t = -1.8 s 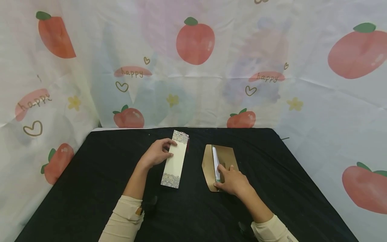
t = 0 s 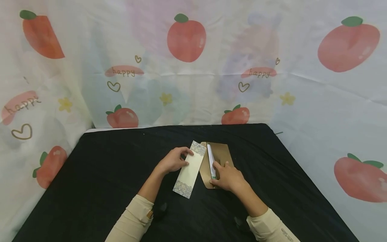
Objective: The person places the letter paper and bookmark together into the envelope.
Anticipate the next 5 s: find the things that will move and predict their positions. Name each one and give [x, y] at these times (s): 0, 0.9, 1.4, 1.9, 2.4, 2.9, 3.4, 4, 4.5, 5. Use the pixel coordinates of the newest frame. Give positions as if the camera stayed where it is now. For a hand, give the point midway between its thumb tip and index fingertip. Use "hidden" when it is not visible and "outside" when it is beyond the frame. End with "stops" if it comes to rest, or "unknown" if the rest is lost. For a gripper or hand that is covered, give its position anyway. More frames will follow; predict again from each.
cream bookmark with patterned ends: [190, 169] [195, 168] [197, 169] [199, 168] [201, 165] [201, 164] [205, 163] [206, 164] stops
left hand: [197, 159] [201, 159] [203, 159] [204, 158] [205, 156] [205, 156] [207, 155] [209, 157] stops

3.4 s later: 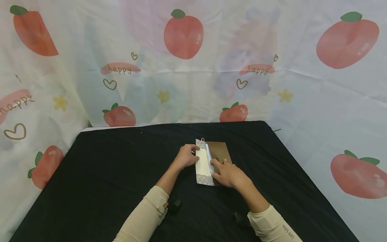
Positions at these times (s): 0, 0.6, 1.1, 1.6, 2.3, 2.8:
left hand: [205, 153] [208, 155] [209, 155] [210, 154] [211, 154] [215, 154]

